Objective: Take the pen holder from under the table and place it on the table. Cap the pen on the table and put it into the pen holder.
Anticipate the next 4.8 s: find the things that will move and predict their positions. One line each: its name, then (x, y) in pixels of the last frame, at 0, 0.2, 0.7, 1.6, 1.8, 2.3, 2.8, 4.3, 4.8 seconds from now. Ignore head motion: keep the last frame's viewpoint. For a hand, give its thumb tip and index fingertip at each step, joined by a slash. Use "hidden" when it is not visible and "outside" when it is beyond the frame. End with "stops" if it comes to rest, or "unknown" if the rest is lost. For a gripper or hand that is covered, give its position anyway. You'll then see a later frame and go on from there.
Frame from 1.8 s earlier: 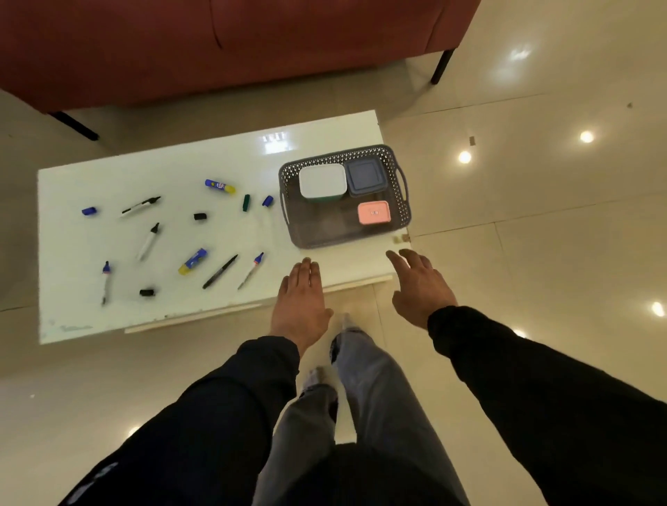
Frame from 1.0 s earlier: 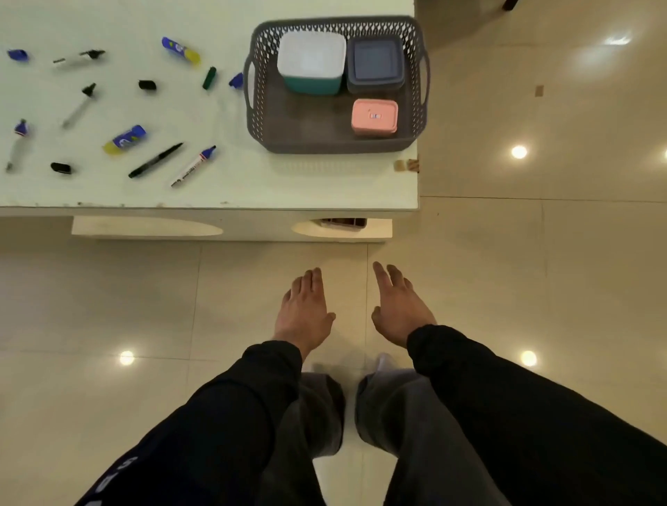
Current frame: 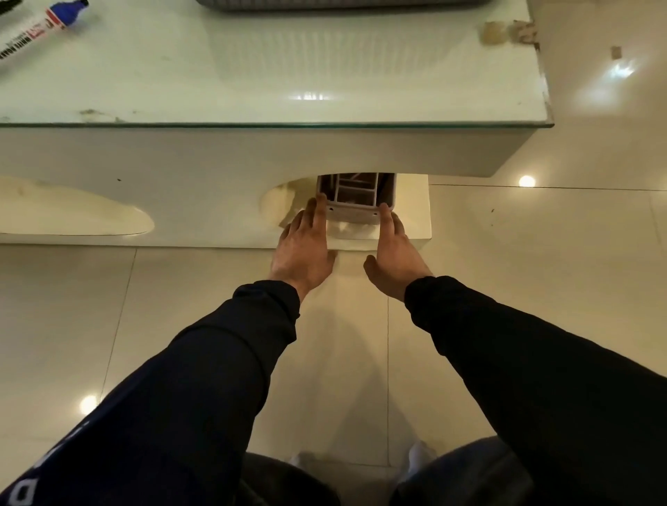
mauve pen holder: (355, 196) (356, 201) (262, 264) hidden hidden outside outside outside outside
left hand: (333, 251)/(320, 194) (330, 257)/(319, 202) (235, 441)/(209, 302) unknown
right hand: (375, 260)/(382, 205) (375, 257)/(383, 216) (317, 417)/(355, 318) unknown

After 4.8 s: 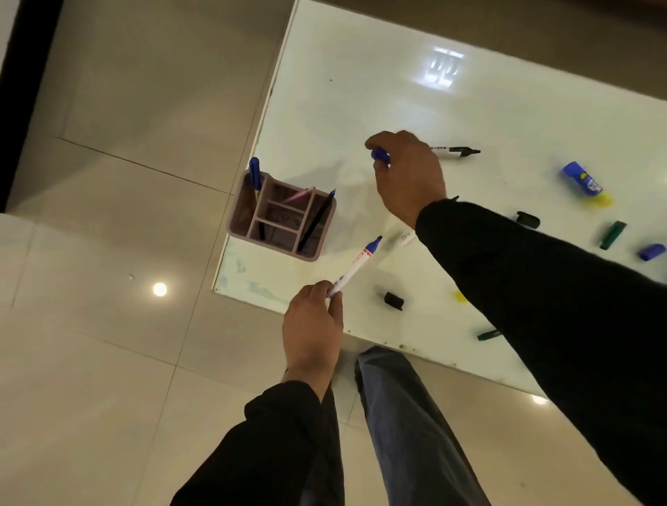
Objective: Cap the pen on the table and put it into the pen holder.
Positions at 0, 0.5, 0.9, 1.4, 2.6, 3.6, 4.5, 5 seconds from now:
white marker with blue tip: (353, 268) (364, 276) (336, 285) (304, 254) (298, 215) stops
blue marker cap: (380, 155) (428, 238) (384, 253) (353, 257) (308, 215) (302, 214) stops
white marker with black tip and label: (448, 152) (448, 152) (448, 152) (448, 152) (448, 152) (448, 152) (433, 150) (504, 173)
black marker cap: (394, 300) (394, 300) (394, 300) hidden hidden (396, 300) (391, 240) (406, 243)
left hand: (341, 292)/(333, 286) (341, 310)/(331, 294) (310, 319)/(302, 301) (248, 263)/(258, 246) (254, 277)/(244, 238) (398, 303)/(395, 295) (398, 240)/(398, 226) (414, 246)/(412, 225)
right hand: (391, 165)/(377, 148) (424, 248)/(433, 232) (384, 260)/(393, 241) (350, 268)/(361, 255) (312, 230)/(309, 208) (477, 314)/(481, 292) (456, 165)/(437, 140) (499, 188)/(502, 176)

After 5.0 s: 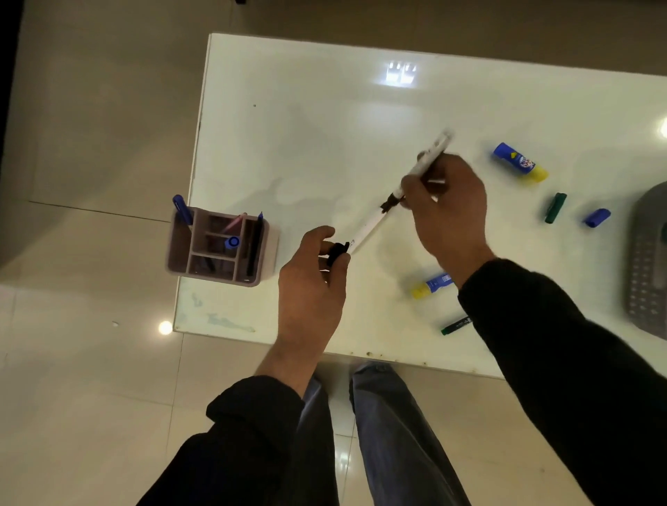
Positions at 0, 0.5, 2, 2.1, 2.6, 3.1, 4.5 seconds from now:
white marker with black tip and label: (420, 168) (433, 263) (201, 270) (211, 270) (224, 266) stops
black marker cap: (337, 252) (357, 290) (220, 268) (221, 272) (220, 265) stops
left hand: (344, 255)/(338, 234) (364, 293)/(363, 274) (150, 314)/(144, 294) (153, 319)/(151, 298) (243, 338)/(245, 315) (331, 358)/(324, 297) (243, 348)/(250, 301)
right hand: (414, 184)/(417, 172) (426, 268)/(433, 257) (215, 272)/(212, 259) (218, 274)/(220, 265) (306, 293)/(310, 273) (443, 310)/(422, 288) (186, 241)/(193, 229)

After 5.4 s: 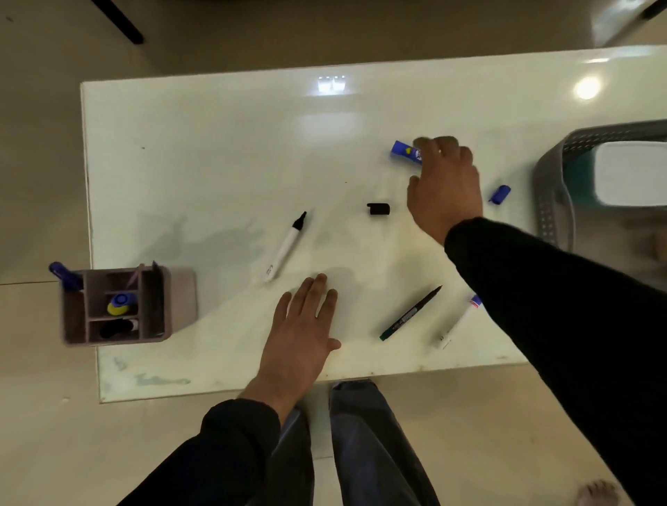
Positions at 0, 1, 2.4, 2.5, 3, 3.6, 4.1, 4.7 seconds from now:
blue and yellow glue stick: (415, 154) (110, 292) (116, 333) stops
white marker with black tip: (286, 246) (286, 246) (286, 246) (286, 246) (286, 246) (290, 241) (297, 241) (148, 352)
black marker cap: (378, 209) (378, 209) (378, 209) (378, 209) (378, 209) (379, 214) (338, 217) (155, 322)
left hand: (332, 350)/(326, 295) (197, 406)/(178, 368) (154, 407)/(134, 366) (174, 412)/(156, 371) (277, 343)/(260, 301) (284, 260)/(277, 252) (277, 260)/(276, 246) (133, 381)/(135, 360)
right hand: (425, 181)/(421, 148) (118, 316)/(108, 295) (94, 337)/(80, 325) (139, 327)/(131, 307) (345, 284)/(340, 265) (380, 213)/(373, 205) (333, 219)/(317, 213) (127, 323)/(141, 335)

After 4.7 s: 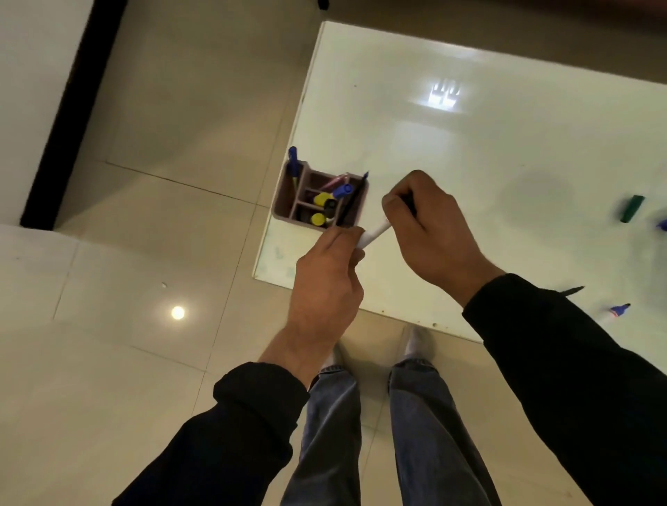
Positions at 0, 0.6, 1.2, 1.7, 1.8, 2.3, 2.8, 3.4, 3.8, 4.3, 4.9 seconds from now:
white marker with black tip: (377, 230) (282, 196) (279, 209) stops
black marker cap: (407, 203) (286, 187) (270, 205) stops
thin dark green pen: (569, 291) (569, 291) (569, 291) (569, 291) (569, 291) (589, 289) (601, 243) (608, 259) (585, 294) (533, 293) (446, 267)
green pen cap: (632, 209) (632, 209) (632, 209) (632, 209) (632, 209) (632, 209) (630, 204) outside (666, 325) (625, 278) (500, 245)
left hand: (356, 249)/(359, 234) (267, 251)/(246, 218) (311, 283)/(304, 256) (488, 326)/(488, 300) (518, 327)/(515, 301) (554, 293)/(548, 286) (566, 258)/(564, 252) (575, 273)/(573, 266) (555, 307)/(553, 301) (501, 307)/(500, 297) (421, 284)/(421, 275)
right hand: (393, 195)/(396, 209) (285, 188)/(289, 179) (306, 201)/(310, 181) (549, 337)/(552, 323) (581, 347)/(582, 333) (630, 312)/(624, 300) (635, 217)/(640, 203) outside (657, 316)/(647, 310) (616, 280)/(623, 266) (514, 243)/(526, 234)

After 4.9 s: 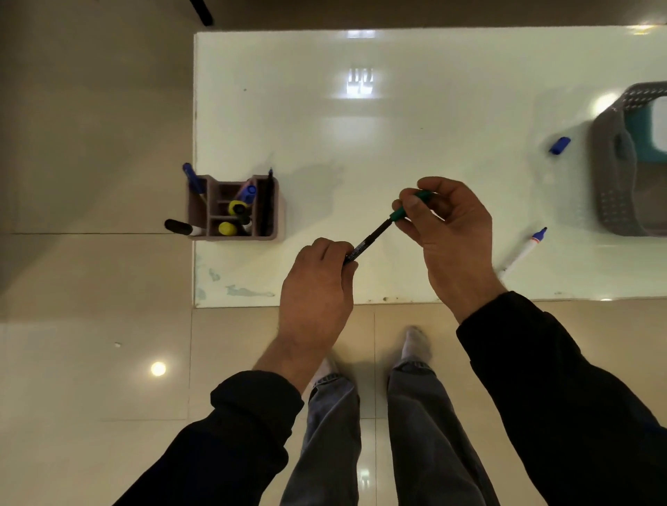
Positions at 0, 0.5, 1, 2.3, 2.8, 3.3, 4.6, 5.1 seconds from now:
thin dark green pen: (369, 240) (314, 245) (286, 246) (268, 195) stops
green pen cap: (411, 206) (347, 207) (302, 218) (268, 177) stops
white marker with blue tip: (522, 254) (522, 254) (522, 254) (522, 254) (532, 245) (509, 196) (321, 246) (237, 193)
blue marker cap: (560, 145) (560, 145) (560, 145) (560, 145) (560, 145) hidden (349, 221) (276, 150)
left hand: (351, 264)/(349, 255) (291, 271)/(288, 260) (267, 263)/(265, 252) (489, 269)/(482, 259) (541, 253)/(521, 251) (516, 208)/(499, 206) (299, 257)/(296, 252) (222, 260)/(201, 245)
right hand: (418, 199)/(427, 188) (340, 199)/(349, 189) (284, 217)/(296, 199) (531, 261)/(536, 243) (574, 210)/(573, 193) (577, 160)/(551, 143) (336, 224)/(326, 217) (262, 158)/(258, 134)

